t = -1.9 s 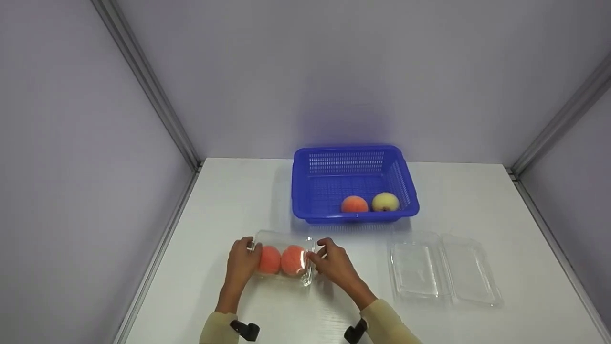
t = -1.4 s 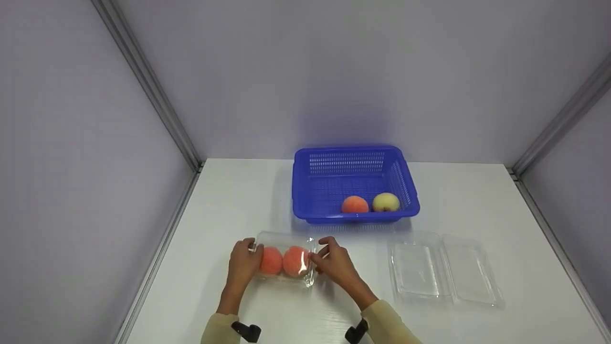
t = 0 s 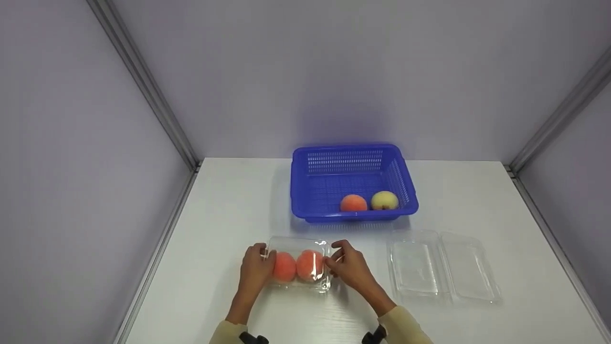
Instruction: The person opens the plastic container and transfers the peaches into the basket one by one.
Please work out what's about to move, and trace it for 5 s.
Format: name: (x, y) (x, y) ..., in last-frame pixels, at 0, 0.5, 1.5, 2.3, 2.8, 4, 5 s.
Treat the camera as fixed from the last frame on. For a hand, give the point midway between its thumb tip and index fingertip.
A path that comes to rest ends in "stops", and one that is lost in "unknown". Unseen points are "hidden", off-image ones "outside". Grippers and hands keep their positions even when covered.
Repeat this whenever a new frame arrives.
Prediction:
clear plastic clamshell container: (299, 265) (310, 266) (332, 264) (339, 264) stops
orange-red peach: (284, 267) (294, 268) (318, 267) (324, 266) (323, 266) (324, 265) (329, 250)
orange-red peach: (310, 266) (322, 268) (345, 266) (352, 266) stops
left hand: (272, 247) (283, 248) (305, 247) (310, 248) (303, 256) (317, 276) (314, 250)
right hand: (328, 251) (340, 253) (362, 252) (370, 252) (371, 240) (354, 241) (365, 252)

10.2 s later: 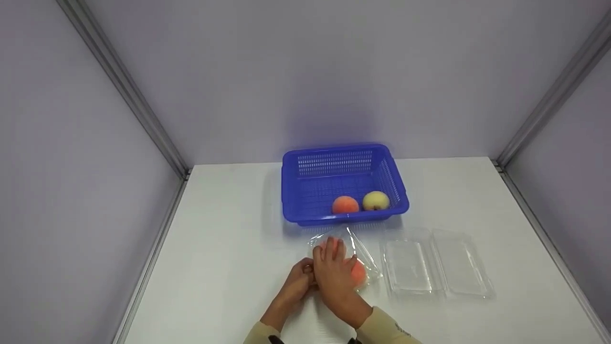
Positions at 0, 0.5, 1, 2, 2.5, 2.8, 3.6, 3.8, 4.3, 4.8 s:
right hand: (324, 256) (324, 256) (323, 252) (325, 252) (324, 252) (323, 258) (322, 250) (322, 248) (319, 242) (320, 239)

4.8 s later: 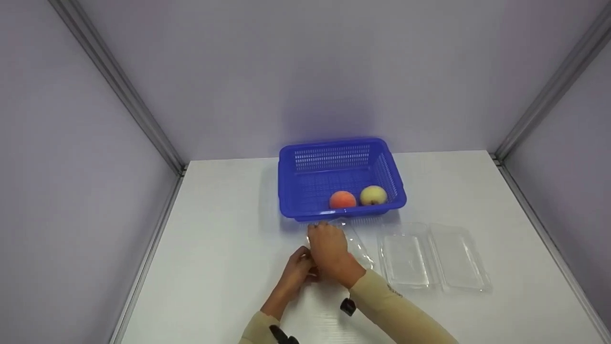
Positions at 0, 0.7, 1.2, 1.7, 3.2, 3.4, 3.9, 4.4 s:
clear plastic clamshell container: (340, 255) (337, 257) (337, 258) (339, 260) (350, 260) (352, 260) stops
orange-red peach: (343, 267) (340, 269) (339, 270) (338, 272) (331, 277) stops
right hand: (318, 234) (324, 228) (330, 225) (336, 223) (373, 217) (379, 217) (390, 221) (395, 228)

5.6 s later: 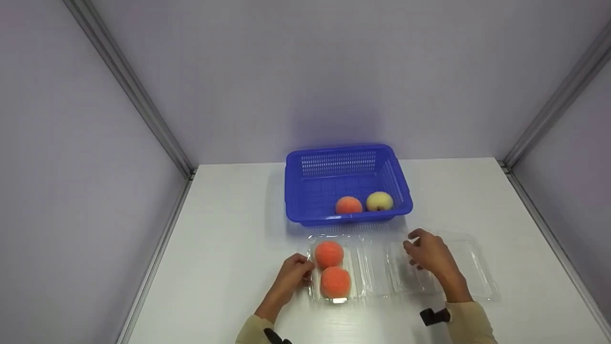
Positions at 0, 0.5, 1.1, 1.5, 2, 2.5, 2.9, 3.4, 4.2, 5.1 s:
right hand: (406, 239) (408, 233) (398, 226) (385, 224) (364, 226) (341, 229) (326, 237) (321, 245) stops

